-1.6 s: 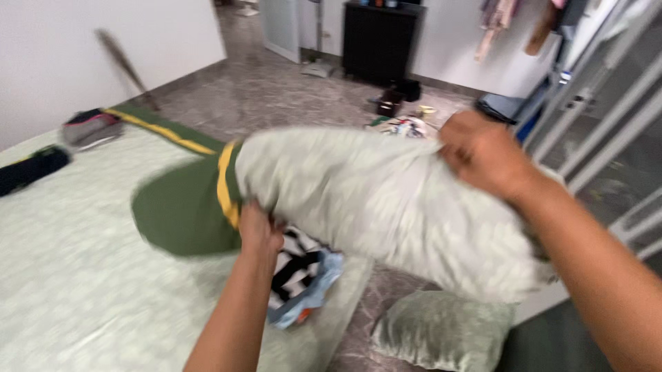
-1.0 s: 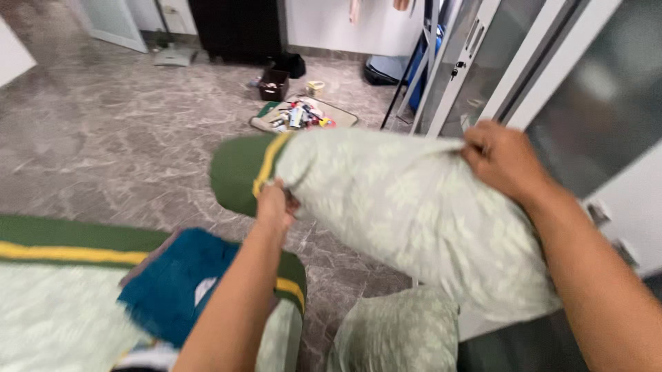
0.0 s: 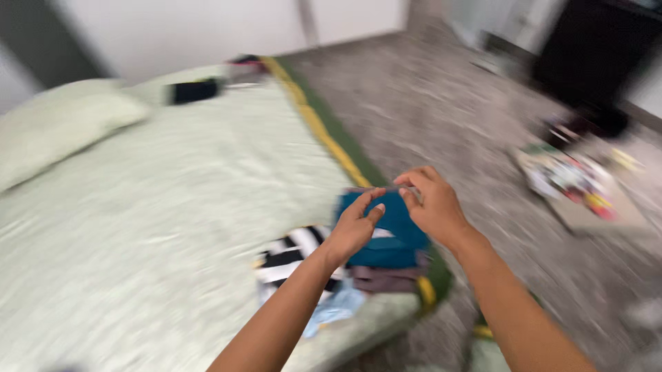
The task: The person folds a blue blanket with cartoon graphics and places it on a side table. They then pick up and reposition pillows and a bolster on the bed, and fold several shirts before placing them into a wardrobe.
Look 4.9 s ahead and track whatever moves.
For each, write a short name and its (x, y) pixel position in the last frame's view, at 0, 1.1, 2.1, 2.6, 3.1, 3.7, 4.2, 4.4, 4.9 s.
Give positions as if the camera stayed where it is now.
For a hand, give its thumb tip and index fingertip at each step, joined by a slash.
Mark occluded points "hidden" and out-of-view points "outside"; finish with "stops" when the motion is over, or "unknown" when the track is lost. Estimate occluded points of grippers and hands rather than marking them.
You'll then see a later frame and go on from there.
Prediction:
pale green leaf-print pillow: (62, 124) (62, 124) (62, 124) (62, 124) (62, 124) (62, 124) (62, 124) (60, 134) (52, 151)
left hand: (381, 209)/(383, 194) outside outside outside outside outside outside outside outside
right hand: (405, 191)/(400, 180) outside outside outside outside (30, 200)/(30, 201) (58, 174)/(60, 174) (51, 173)/(53, 174) (83, 167)/(85, 168)

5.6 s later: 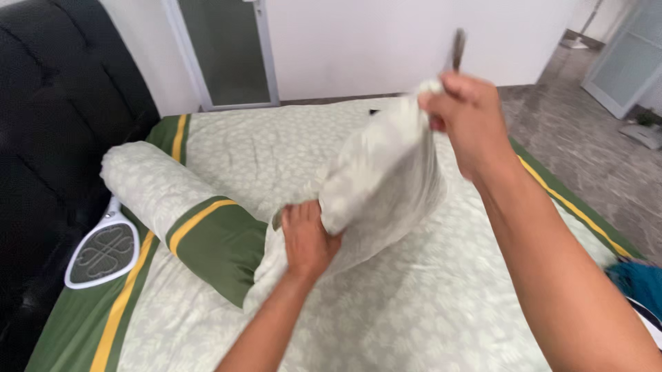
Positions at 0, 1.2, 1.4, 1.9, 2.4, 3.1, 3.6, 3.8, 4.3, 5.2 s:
green leaf-print bolster with yellow stripe: (191, 215) (191, 215) (191, 215) (191, 215) (191, 215) (191, 215) (191, 215) (191, 215) (191, 215) (233, 210)
pale green leaf-print pillow: (367, 196) (314, 311) (323, 310) outside outside outside stops
left hand: (342, 232)/(322, 197) (239, 323)/(202, 340) (247, 303)/(238, 307) (596, 323)/(554, 317) outside outside outside (625, 323)/(591, 290) outside/(338, 350) (262, 341)/(248, 335)
right hand: (426, 100)/(428, 102) (409, 324)/(427, 323) (447, 305)/(467, 301) outside unknown

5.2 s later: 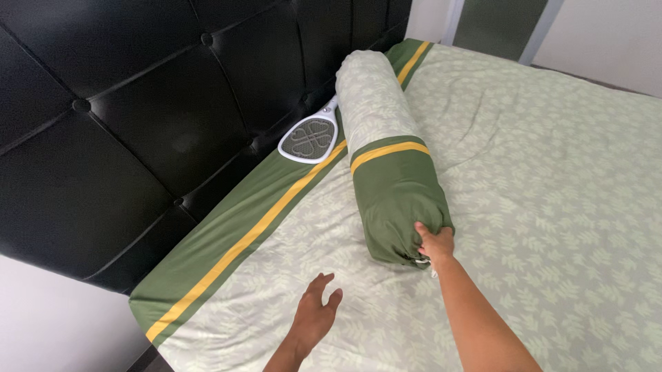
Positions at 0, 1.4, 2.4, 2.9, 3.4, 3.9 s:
green leaf-print bolster with yellow stripe: (388, 155) outside hidden hidden hidden hidden
left hand: (339, 291)/(332, 275) outside unknown

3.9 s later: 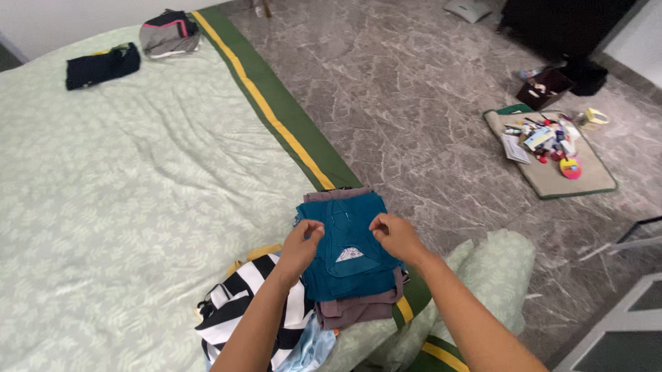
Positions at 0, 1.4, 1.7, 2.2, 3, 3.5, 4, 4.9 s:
left hand: (320, 230)/(322, 228) (343, 178)/(340, 180) (364, 219)/(346, 226) (369, 220)/(342, 226) (361, 219)/(335, 224) (344, 204)/(321, 216) (334, 181)/(319, 191) (370, 180)/(374, 191)
right hand: (374, 233)/(373, 229) (365, 183)/(350, 166) (368, 201)/(341, 182) (360, 197)/(336, 183) (357, 193)/(337, 180) (331, 180)/(310, 177) (310, 156)/(286, 143) (318, 155)/(302, 152)

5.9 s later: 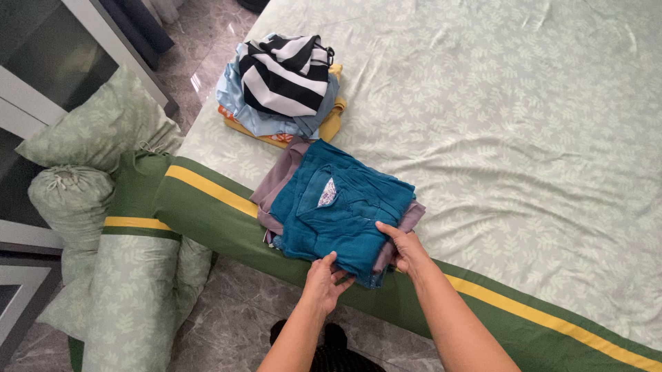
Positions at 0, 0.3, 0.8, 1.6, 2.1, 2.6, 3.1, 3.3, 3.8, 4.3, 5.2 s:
folded teal shirt: (341, 212) (340, 215) (360, 200) stops
wardrobe door with frosted glass: (19, 305) (19, 305) (19, 305) (19, 305) (19, 305) outside outside outside outside outside outside
left hand: (333, 253)/(334, 255) (326, 254)/(335, 263) (48, 284)/(64, 273) outside outside outside outside outside outside outside (290, 277)/(307, 258)
right hand: (378, 225)/(379, 222) (381, 230)/(401, 227) (102, 252)/(109, 215) outside outside outside outside outside outside outside (405, 240)/(414, 233)

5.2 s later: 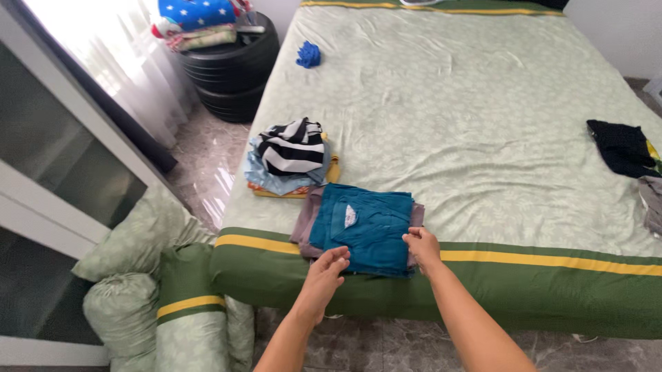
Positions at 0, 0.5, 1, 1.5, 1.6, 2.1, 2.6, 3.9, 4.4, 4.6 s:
folded teal shirt: (364, 227) (362, 224) (361, 222) (326, 209) (282, 235) outside hidden outside outside outside
left hand: (342, 260)/(347, 250) (330, 267)/(334, 262) (318, 269)/(322, 263) (312, 291)/(317, 279) (306, 307)/(311, 293) outside unknown
right hand: (403, 235)/(408, 230) (388, 232)/(402, 234) (383, 225)/(401, 222) (328, 196)/(345, 170) (283, 207)/(301, 173) outside unknown

